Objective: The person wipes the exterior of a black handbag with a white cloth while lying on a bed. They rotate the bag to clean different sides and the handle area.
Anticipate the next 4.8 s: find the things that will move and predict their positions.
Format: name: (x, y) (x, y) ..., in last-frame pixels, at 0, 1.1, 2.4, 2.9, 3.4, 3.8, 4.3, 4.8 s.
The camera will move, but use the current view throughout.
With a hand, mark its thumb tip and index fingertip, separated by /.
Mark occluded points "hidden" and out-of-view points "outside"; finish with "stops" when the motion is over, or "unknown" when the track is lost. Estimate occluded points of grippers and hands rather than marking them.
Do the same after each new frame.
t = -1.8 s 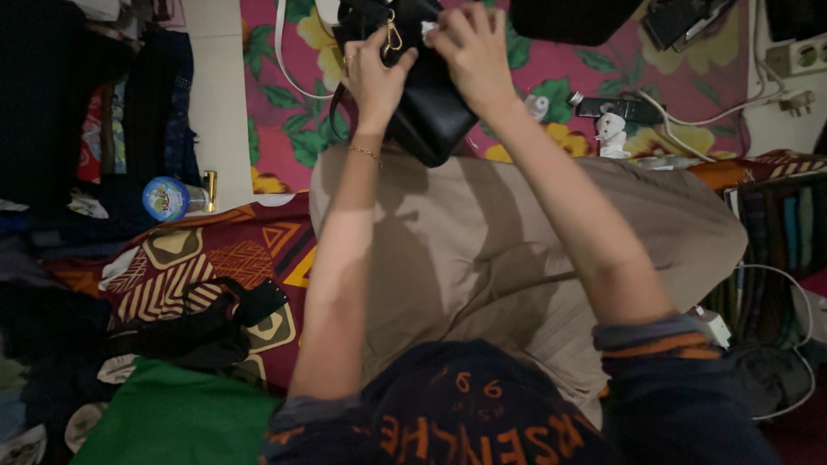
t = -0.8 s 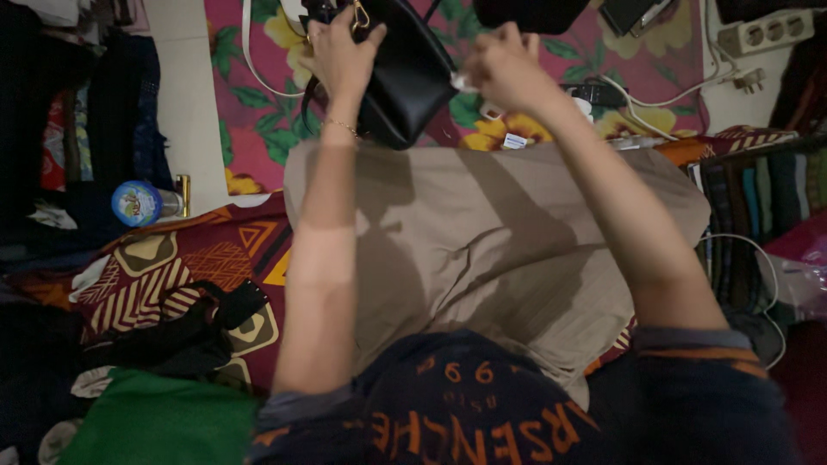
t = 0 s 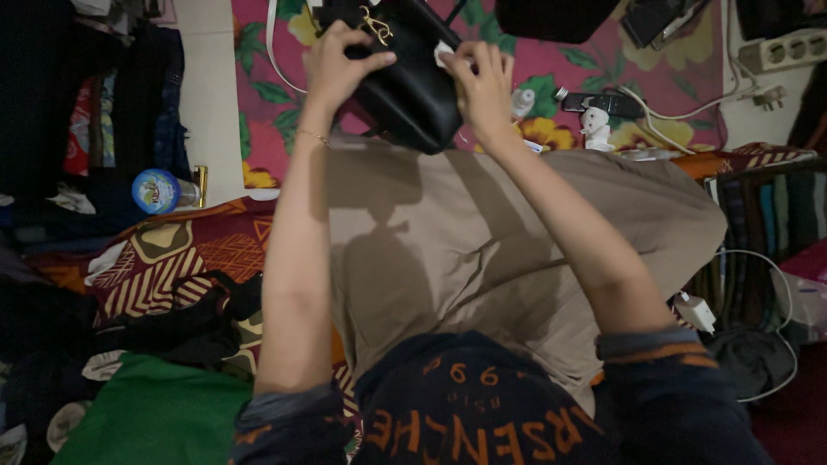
black leather handbag with gold clasp: (401, 71) (420, 65) (417, 34) (415, 48) (416, 53) (412, 51) (410, 53) (418, 47)
small white cloth: (443, 53) (456, 115) (400, 61) (435, 82) (406, 60) (427, 75) (462, 58) (431, 72)
left hand: (392, 59)/(366, 42) (399, 48)/(378, 49) (394, 54)/(373, 41) (400, 41)/(372, 48) (400, 47)/(374, 51) (401, 44)/(372, 49) (397, 41)/(373, 44) (406, 38)/(378, 45)
right hand: (452, 75)/(440, 57) (467, 126)/(453, 117) (409, 71)/(401, 63) (446, 91)/(436, 87) (421, 72)/(408, 64) (436, 84)/(427, 79) (489, 84)/(462, 66) (450, 91)/(431, 77)

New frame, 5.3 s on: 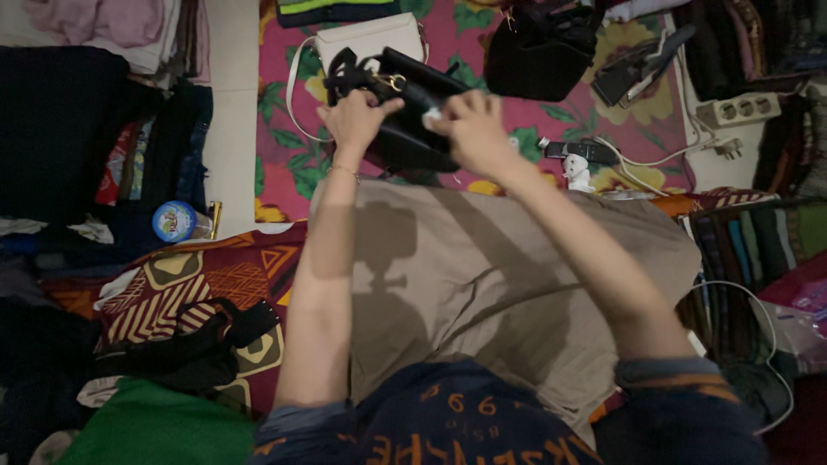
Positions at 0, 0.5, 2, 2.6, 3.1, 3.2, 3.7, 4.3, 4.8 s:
black leather handbag with gold clasp: (406, 111) (397, 103) (412, 102) (412, 105) (393, 99) (408, 107) (391, 105) (375, 100) (380, 107)
small white cloth: (432, 118) (424, 126) (399, 115) (386, 99) (430, 111) (407, 112) (486, 80) (401, 63) (398, 81)
left hand: (402, 102)/(376, 104) (383, 98)/(361, 105) (383, 89)/(371, 94) (383, 89)/(377, 97) (366, 86)/(356, 94) (383, 93)/(372, 99) (361, 91)/(351, 103) (362, 84)/(346, 99) (376, 84)/(353, 82)
right hand: (453, 138)/(430, 126) (446, 142)/(424, 128) (418, 151)/(395, 119) (393, 129)/(379, 103) (448, 143)/(428, 116) (423, 133)/(403, 116) (497, 99)/(488, 82) (406, 89)/(394, 66) (406, 102)/(392, 85)

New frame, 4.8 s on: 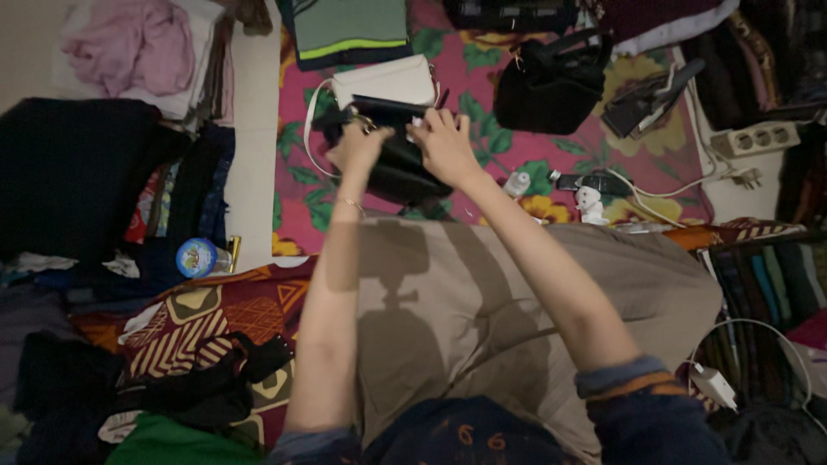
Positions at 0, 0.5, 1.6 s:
black leather handbag with gold clasp: (397, 150) (414, 149) (419, 159)
left hand: (393, 129)/(372, 127) (407, 132)/(392, 128) (413, 137)/(399, 132)

